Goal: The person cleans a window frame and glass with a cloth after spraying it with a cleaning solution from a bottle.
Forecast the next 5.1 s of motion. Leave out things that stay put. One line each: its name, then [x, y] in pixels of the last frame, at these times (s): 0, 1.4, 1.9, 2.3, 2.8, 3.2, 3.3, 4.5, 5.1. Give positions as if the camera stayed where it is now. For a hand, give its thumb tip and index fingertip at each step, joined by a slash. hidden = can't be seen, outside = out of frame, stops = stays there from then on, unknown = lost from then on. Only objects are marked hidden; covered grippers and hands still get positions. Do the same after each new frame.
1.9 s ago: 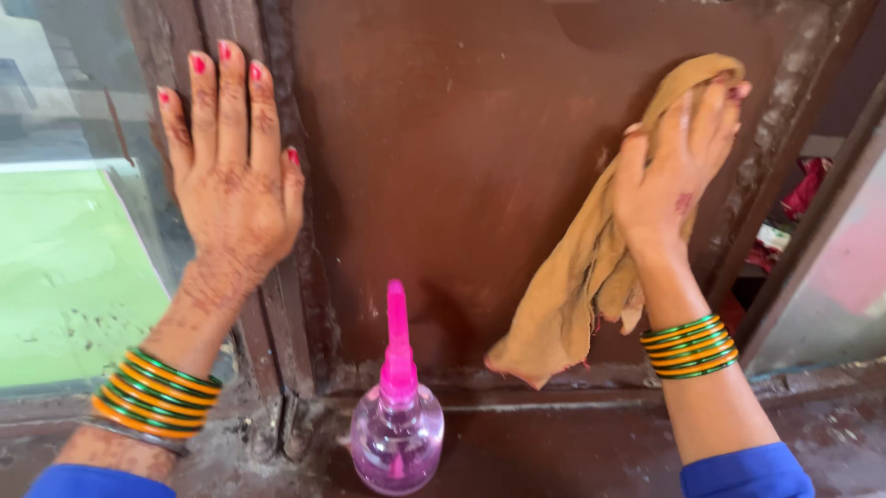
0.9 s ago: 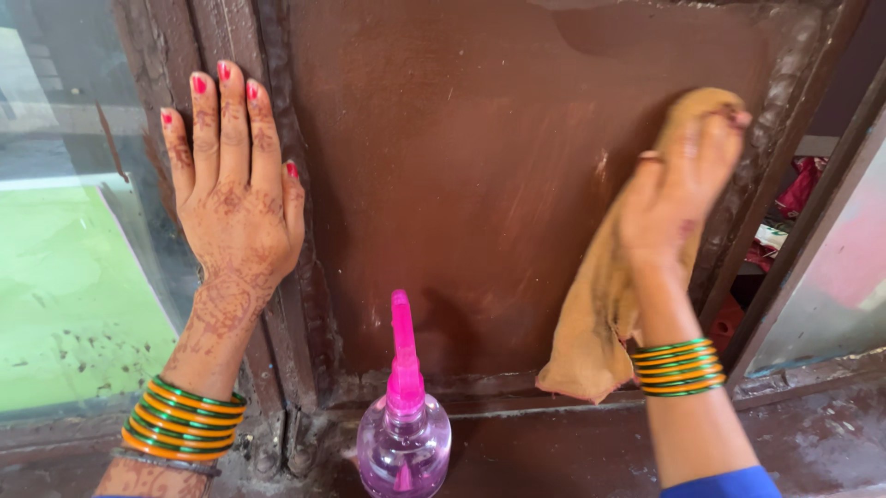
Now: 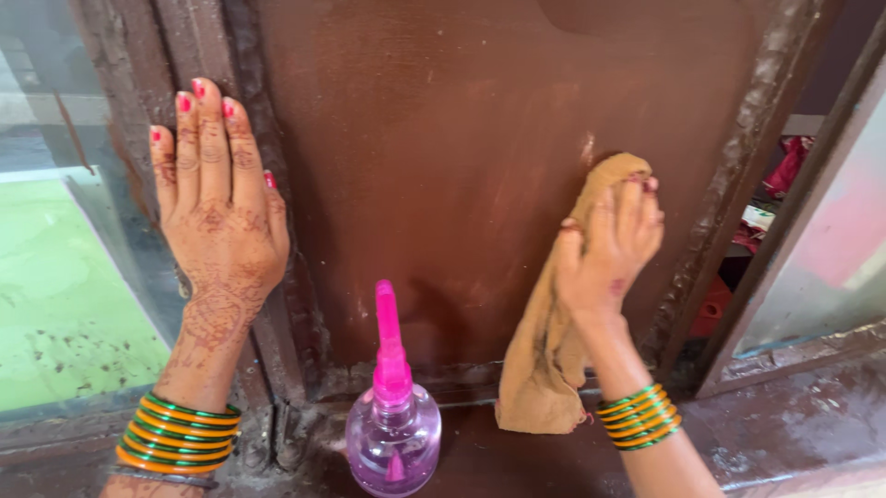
tan cleaning cloth: [565, 304] [608, 246] [592, 290] [602, 306] [615, 328] [577, 336] [595, 340] [574, 342] [615, 311]
left hand: [264, 179]/[230, 100] [525, 215]/[525, 208] [550, 155]/[556, 178] [575, 213]/[541, 184] [566, 160]/[556, 159] [602, 165]/[590, 189] [653, 230]/[640, 241] [571, 193]/[611, 208] [567, 190]/[613, 188]
right hand: [567, 226]/[596, 190] [647, 184]/[704, 120] [701, 166]/[690, 160] unknown

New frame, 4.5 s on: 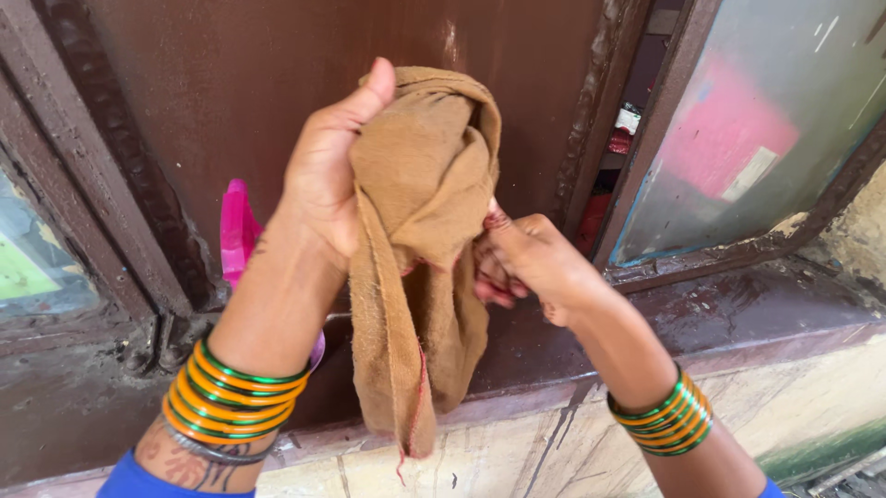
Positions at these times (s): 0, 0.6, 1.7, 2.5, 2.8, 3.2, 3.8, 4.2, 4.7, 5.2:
tan cleaning cloth: [422, 242] [453, 205] [471, 132] [516, 161] [507, 211] [495, 158] [502, 198] [486, 234] [461, 240] [448, 218]
left hand: [380, 60]/[431, 82] [356, 47]/[424, 53] [169, 14]/[196, 8] outside outside outside outside [364, 1]/[369, 33] [478, 85]/[501, 39] [372, 44]/[381, 19]
right hand: [480, 215]/[483, 270] [577, 124]/[507, 127] [759, 75]/[759, 61] [855, 93]/[855, 97] [827, 102]/[825, 105] [851, 69]/[842, 80] [841, 55]/[832, 59] [710, 33]/[678, 29] [560, 70]/outside [527, 130]/[513, 123]

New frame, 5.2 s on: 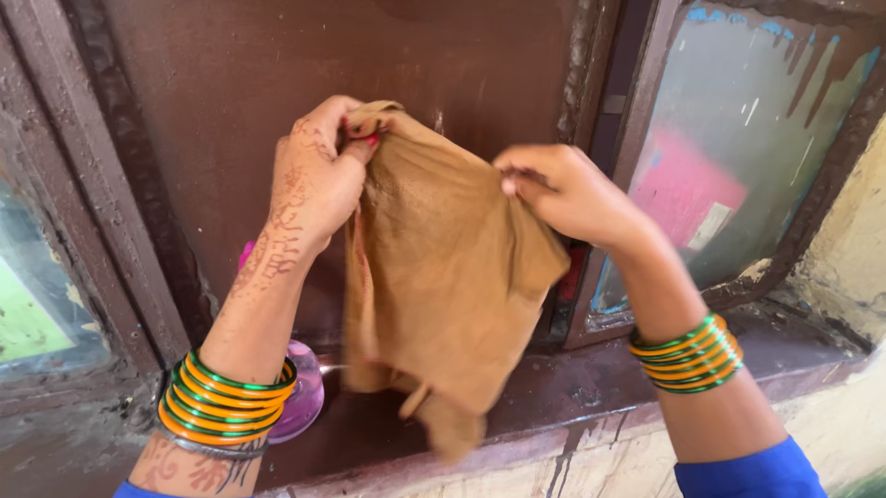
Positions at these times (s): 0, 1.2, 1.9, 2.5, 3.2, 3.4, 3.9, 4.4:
tan cleaning cloth: [443, 270] [412, 188] [430, 227] [451, 169] [505, 157] [507, 158] [445, 159] [358, 164]
left hand: [376, 135]/[383, 118] [434, 160]/[386, 113] [449, 200]/[413, 154] [476, 128]/[435, 74] [554, 124]/[564, 59] [556, 123]/[573, 55] [461, 124]/[452, 52] [365, 117]/[350, 61]
right hand: [504, 194]/[493, 189] [598, 44]/[615, 14] [618, 55]/[636, 18] [623, 60]/[645, 9] [627, 61]/[646, 12] [627, 66]/[643, 15] [625, 72]/[633, 31] [633, 84]/[630, 47]

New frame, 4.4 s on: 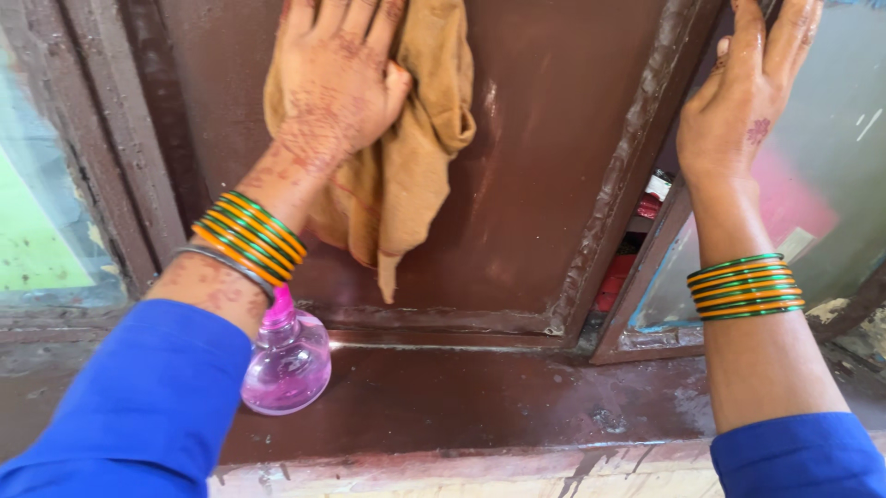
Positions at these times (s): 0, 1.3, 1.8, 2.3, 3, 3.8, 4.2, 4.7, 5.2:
tan cleaning cloth: [381, 125] [231, 87] [198, 83] [180, 89] [214, 105] [171, 103] [243, 119] [252, 131] [405, 133]
pink spray bottle: [284, 339] [284, 339] [284, 339] [231, 376] outside outside stops
left hand: [396, 69]/outside [208, 43]/outside [194, 47]/outside [173, 45]/outside [202, 79]/outside [192, 45]/outside [278, 88]/outside [183, 56]/outside [154, 134]/[165, 80]
right hand: [731, 64]/[738, 13] [692, 126]/[690, 72] [290, 435]/[347, 310] [256, 402]/[283, 356] outside [151, 412]/[162, 380] [268, 164]/[254, 116] [205, 144]/[216, 77] [348, 121]/[384, 92]

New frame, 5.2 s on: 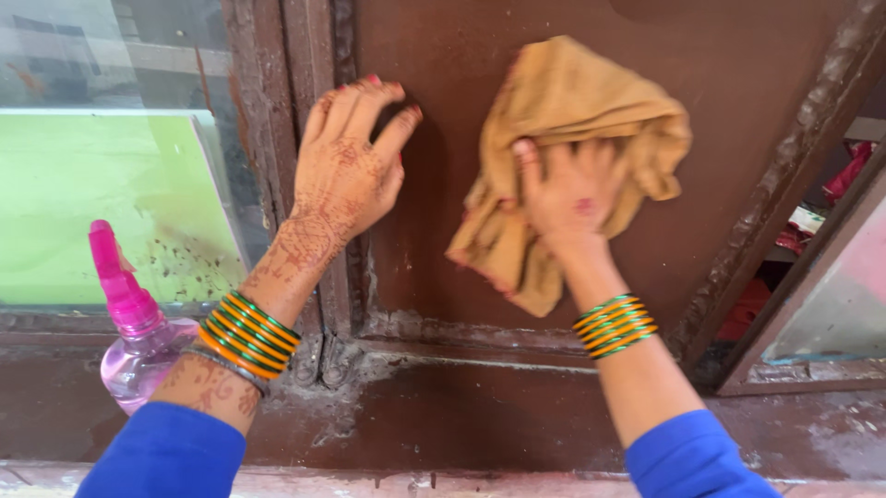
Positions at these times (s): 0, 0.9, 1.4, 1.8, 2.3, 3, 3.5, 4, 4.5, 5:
tan cleaning cloth: [568, 159] [588, 140] [459, 214] [552, 199] [552, 203] [579, 174] [607, 194] [627, 203] [618, 208] [526, 235]
pink spray bottle: [145, 339] [145, 339] [145, 339] [177, 329] [213, 350] [289, 333] [182, 329] [112, 347] [115, 334] [118, 319]
left hand: [392, 162]/[412, 122] [382, 167]/[361, 97] [225, 277]/[62, 243] [221, 327]/[179, 301] [249, 348]/[237, 333] [319, 338]/[313, 315] [217, 332]/[202, 321] [154, 337]/[124, 336] [156, 318]/[129, 315] [154, 334]/[55, 311]
right hand: [519, 148]/[550, 122] [526, 116]/[576, 81] [425, 235]/[436, 196] [504, 210]/[522, 186] [500, 207]/[521, 177] [503, 173]/[535, 143] [549, 204]/[632, 165] [571, 183]/[606, 153] [566, 205]/[604, 168] [467, 241]/[504, 207]

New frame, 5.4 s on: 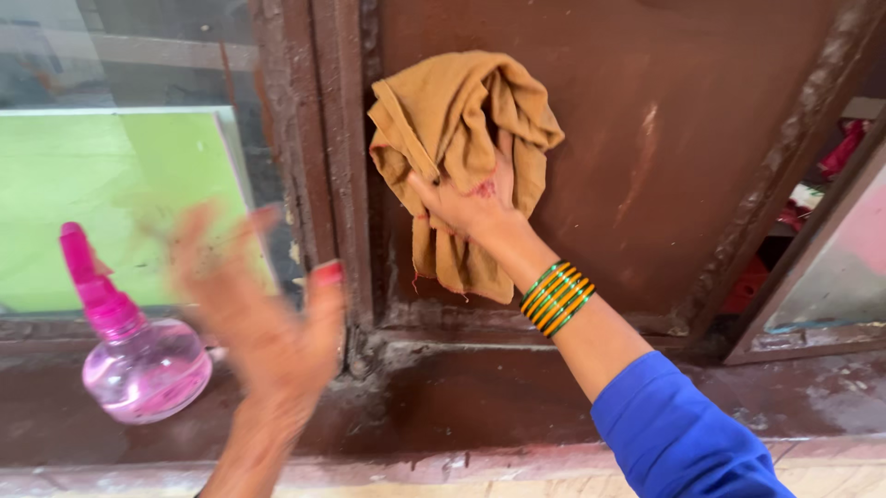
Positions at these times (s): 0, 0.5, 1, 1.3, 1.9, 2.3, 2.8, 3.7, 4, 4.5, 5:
tan cleaning cloth: [464, 159] [655, 100] [670, 90] [538, 71] [443, 61] [620, 94] [739, 110] [662, 246] [615, 229] [530, 211] [446, 269]
left hand: [330, 268]/[244, 222] [418, 118]/[431, 62] [360, 74]/outside [355, 71]/outside [332, 71]/outside [335, 76]/[300, 0] [340, 81]/[306, 8] [349, 99]/[328, 36] [352, 124]/[331, 66] [349, 141]/[337, 79] [358, 147]/[349, 86]
right hand: [406, 172]/[421, 115] [596, 93]/[629, 50] [617, 72]/[618, 64] [466, 54]/[485, 24] [399, 81]/[401, 22] [564, 88]/[662, 32] [701, 82]/[760, 38] [656, 206]/[689, 193] [610, 190]/[643, 167] [477, 195]/[484, 174] [404, 295]/[409, 247]

